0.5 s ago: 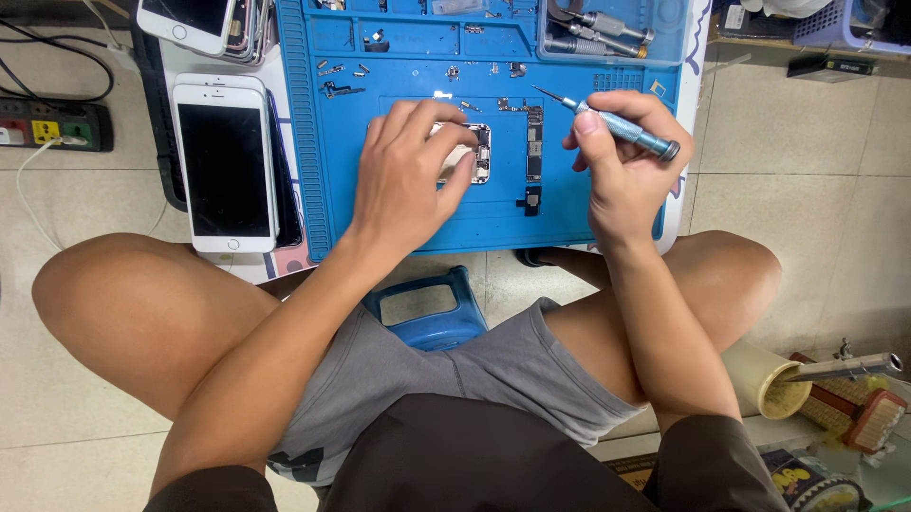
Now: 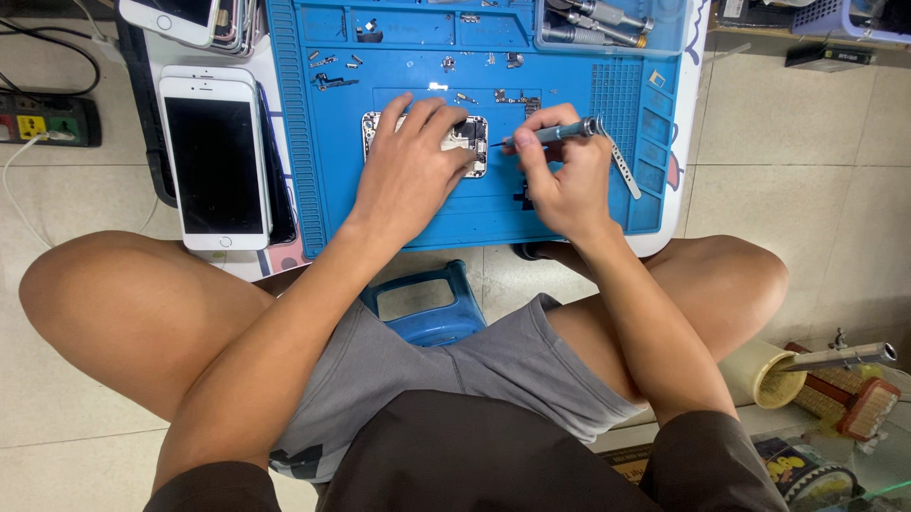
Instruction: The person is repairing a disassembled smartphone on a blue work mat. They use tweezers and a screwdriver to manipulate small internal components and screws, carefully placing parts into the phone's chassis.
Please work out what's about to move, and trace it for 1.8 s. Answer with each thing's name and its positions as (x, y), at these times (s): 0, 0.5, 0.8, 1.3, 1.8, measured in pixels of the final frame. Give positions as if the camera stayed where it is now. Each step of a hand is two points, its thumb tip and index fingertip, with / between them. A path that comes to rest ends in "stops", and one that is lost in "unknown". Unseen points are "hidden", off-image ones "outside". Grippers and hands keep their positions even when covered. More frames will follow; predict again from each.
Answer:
light blue precision screwdriver: (552, 134) (522, 143) (517, 146) (517, 147) (508, 146)
right hand: (522, 130)/(519, 136) (501, 143)/(502, 145) (497, 146)/(501, 145) (497, 147)/(499, 145) (487, 143)/(494, 148)

